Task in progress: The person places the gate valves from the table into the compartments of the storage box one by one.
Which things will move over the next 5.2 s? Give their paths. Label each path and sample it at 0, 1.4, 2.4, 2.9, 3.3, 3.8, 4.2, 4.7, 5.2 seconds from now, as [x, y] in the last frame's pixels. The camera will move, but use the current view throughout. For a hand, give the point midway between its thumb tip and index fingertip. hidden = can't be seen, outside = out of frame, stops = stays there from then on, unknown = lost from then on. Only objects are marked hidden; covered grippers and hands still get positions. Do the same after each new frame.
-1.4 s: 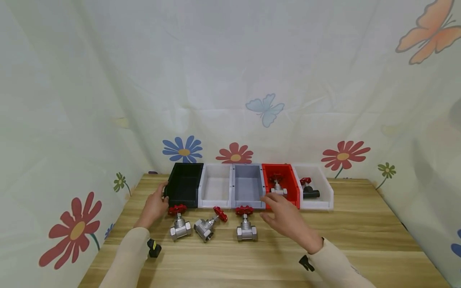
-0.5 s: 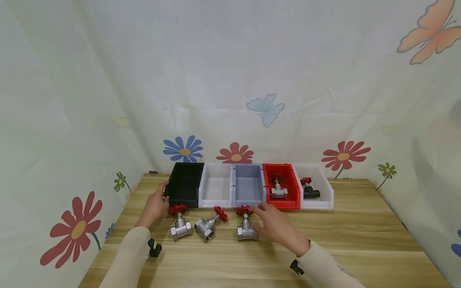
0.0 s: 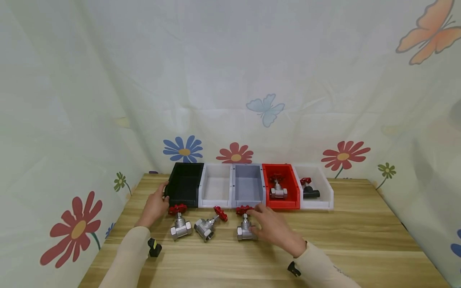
right hand: [243, 219] [238, 226] [234, 231] stops

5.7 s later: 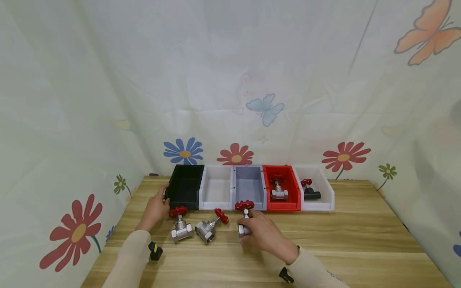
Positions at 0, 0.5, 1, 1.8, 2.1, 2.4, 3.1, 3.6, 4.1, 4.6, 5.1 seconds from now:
silver gate valve with red handwheel: [246, 221] [247, 215] [248, 211] [249, 202] [248, 200] [247, 198] [247, 192] [247, 189] [248, 186] stops
right hand: [235, 231] [236, 225] [236, 222] [236, 212] [236, 210] [235, 208] [234, 202] [235, 198] [235, 195] [236, 192] [235, 191]

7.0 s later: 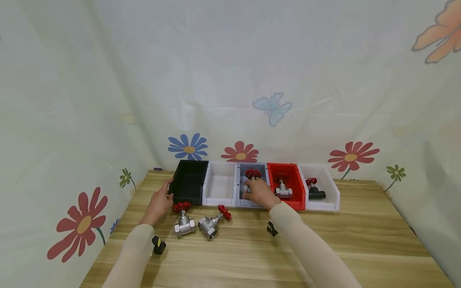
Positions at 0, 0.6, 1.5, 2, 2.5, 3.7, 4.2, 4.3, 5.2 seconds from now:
right hand: [239, 189] [239, 191] [239, 192] [240, 192] [240, 184] [257, 177] [273, 173] [276, 173] [297, 175]

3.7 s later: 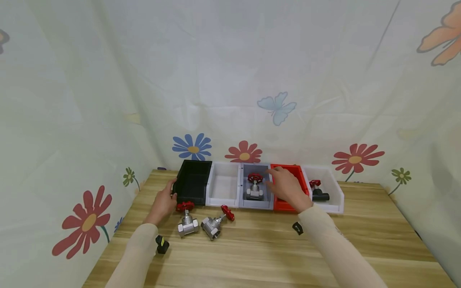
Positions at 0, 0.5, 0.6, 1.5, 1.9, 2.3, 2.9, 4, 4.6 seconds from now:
right hand: [260, 177] [277, 174] [280, 174] [301, 177] [309, 178] [312, 180] [318, 182] [330, 189] [330, 191]

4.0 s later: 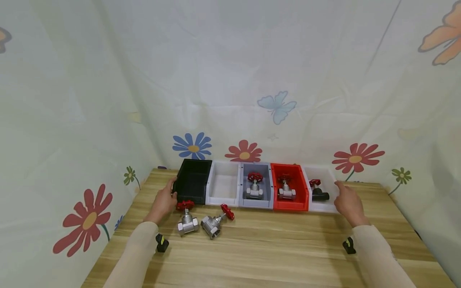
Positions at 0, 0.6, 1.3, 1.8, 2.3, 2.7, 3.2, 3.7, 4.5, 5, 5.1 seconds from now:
left hand: [173, 183] [174, 183] [174, 184] [173, 184] [172, 185] [169, 184] [170, 184] [177, 193] [192, 204] [200, 211] [202, 211]

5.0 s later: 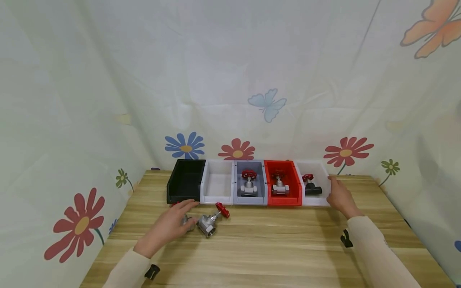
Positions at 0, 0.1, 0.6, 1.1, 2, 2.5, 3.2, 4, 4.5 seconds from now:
left hand: [195, 210] [196, 211] [204, 219] [207, 224] [210, 229] [212, 230] stops

